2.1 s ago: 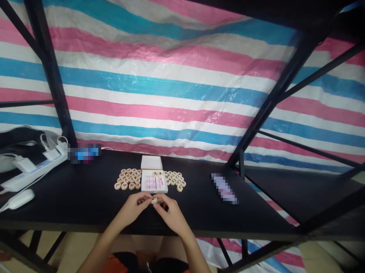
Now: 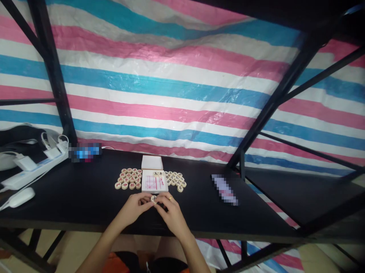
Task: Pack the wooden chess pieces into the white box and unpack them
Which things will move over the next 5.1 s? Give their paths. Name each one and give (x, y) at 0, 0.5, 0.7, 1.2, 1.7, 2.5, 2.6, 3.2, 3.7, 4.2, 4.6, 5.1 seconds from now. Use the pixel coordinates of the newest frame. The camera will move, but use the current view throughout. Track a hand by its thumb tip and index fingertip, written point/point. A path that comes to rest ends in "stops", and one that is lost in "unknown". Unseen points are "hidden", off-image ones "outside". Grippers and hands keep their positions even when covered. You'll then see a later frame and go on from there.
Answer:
round wooden chess piece: (153, 199) (156, 182) (152, 174) stops
round wooden chess piece: hidden hidden hidden hidden hidden hidden (182, 175) (180, 181) (154, 199) stops
left hand: (153, 203)/(155, 199) (146, 194)/(148, 183) (148, 198)/(152, 190) (148, 199)/(153, 192) (148, 199)/(152, 192) (148, 198)/(152, 192) (148, 198)/(152, 191) (147, 195)/(150, 195) (152, 201)/(153, 199) stops
right hand: (157, 204)/(154, 204) (156, 185)/(154, 183) (154, 175)/(152, 173) (151, 175)/(151, 175) (162, 172)/(159, 171) (179, 171)/(172, 171) (185, 174)/(177, 173) (180, 184)/(179, 178) (154, 204)/(151, 197) (152, 201)/(152, 199) (155, 196)/(155, 200) (155, 196)/(156, 199)

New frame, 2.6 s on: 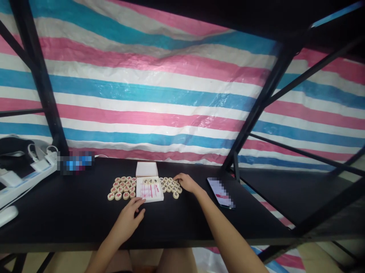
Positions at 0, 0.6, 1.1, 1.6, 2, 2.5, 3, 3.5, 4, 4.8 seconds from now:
round wooden chess piece: (177, 180) (175, 188) (148, 209) (147, 208) (148, 210) (147, 208) (146, 208) (144, 184) (140, 181) (139, 182)
left hand: (143, 208)/(147, 200) (141, 205)/(144, 205) (146, 211)/(148, 209) (145, 211)/(146, 209) (146, 211)/(150, 206) (145, 210)/(148, 206) (144, 210)/(146, 208) (140, 208)/(145, 197) (141, 210)/(147, 200) (125, 201)/(125, 198)
right hand: (181, 179)/(172, 179) (175, 191)/(174, 184) (148, 214)/(146, 207) (147, 211)/(147, 209) (149, 206)/(149, 210) (149, 206)/(150, 209) (149, 210)/(148, 209) (147, 189)/(147, 187) (143, 181)/(144, 180) (130, 197)/(132, 195)

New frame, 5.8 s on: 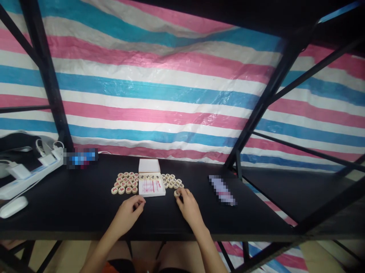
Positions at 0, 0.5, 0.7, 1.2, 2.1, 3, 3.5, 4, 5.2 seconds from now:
round wooden chess piece: (177, 193) (152, 207) (150, 208) (151, 206) (150, 204) (149, 206) (157, 192) (159, 183) (160, 184)
left hand: (143, 204)/(146, 206) (148, 208)/(150, 208) (146, 209)/(149, 209) (148, 207)/(148, 209) (147, 205)/(150, 205) (148, 209)/(150, 202) (145, 202)/(149, 193) stops
right hand: (179, 197)/(176, 194) (153, 211)/(149, 204) (152, 211)/(150, 206) (153, 206)/(149, 204) (153, 207)/(150, 203) (152, 213)/(150, 206) (157, 196)/(155, 193) (161, 181)/(160, 182) (165, 183)/(159, 183)

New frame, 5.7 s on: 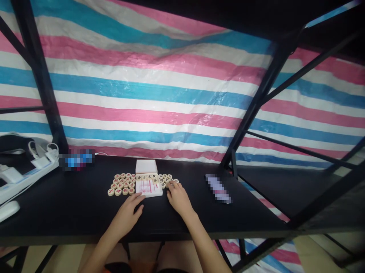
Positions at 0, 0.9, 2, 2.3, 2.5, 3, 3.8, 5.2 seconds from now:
round wooden chess piece: (168, 186) (147, 208) (145, 209) (145, 208) (146, 208) (144, 208) stops
left hand: (140, 205)/(145, 198) (144, 210)/(148, 206) (143, 211)/(146, 208) (143, 210)/(146, 208) (145, 207)/(147, 204) (145, 210)/(144, 209) stops
right hand: (170, 193)/(165, 186) (147, 214)/(145, 208) (149, 207)/(145, 206) (146, 209)/(144, 210) (148, 208)/(144, 206) (147, 211)/(144, 207) (148, 215)/(146, 207) (148, 211)/(145, 209)

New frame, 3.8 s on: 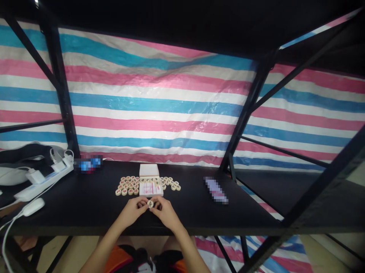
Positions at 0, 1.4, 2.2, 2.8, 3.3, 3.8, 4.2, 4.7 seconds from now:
round wooden chess piece: (151, 204) (150, 204) (156, 187) (153, 183) stops
round wooden chess piece: (164, 187) (164, 187) hidden hidden (165, 188) (163, 196) (152, 202) (154, 200)
left hand: (149, 205)/(151, 205) (150, 205)/(149, 204) (146, 203)/(149, 195) (146, 204)/(149, 195) (145, 203)/(149, 195) (148, 204)/(150, 202) (146, 202)/(149, 200) (144, 204)/(148, 195)
right hand: (152, 209)/(150, 203) (152, 206)/(149, 204) (157, 189)/(155, 187) (156, 182)/(155, 183) (168, 193)/(164, 189) (165, 201)/(161, 198) (155, 208)/(150, 202) (157, 204)/(152, 201)

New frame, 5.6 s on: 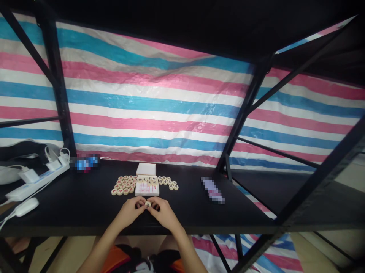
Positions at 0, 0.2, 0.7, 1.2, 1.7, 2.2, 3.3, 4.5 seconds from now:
round wooden chess piece: (148, 204) (148, 204) (148, 202) (147, 201) (149, 204) (147, 203) (148, 202) (145, 183)
left hand: (146, 205)/(148, 205) (147, 205)/(149, 204) (145, 204)/(147, 203) (146, 204)/(148, 199) (147, 203)/(148, 202) (147, 205)/(149, 203) (146, 203)/(148, 202) (142, 202)/(144, 193)
right hand: (149, 207)/(146, 203) (149, 204)/(146, 202) (149, 204)/(147, 204) (150, 204)/(148, 201) (151, 206)/(150, 205) (151, 206)/(148, 200) (149, 207)/(147, 202) (171, 189)/(169, 186)

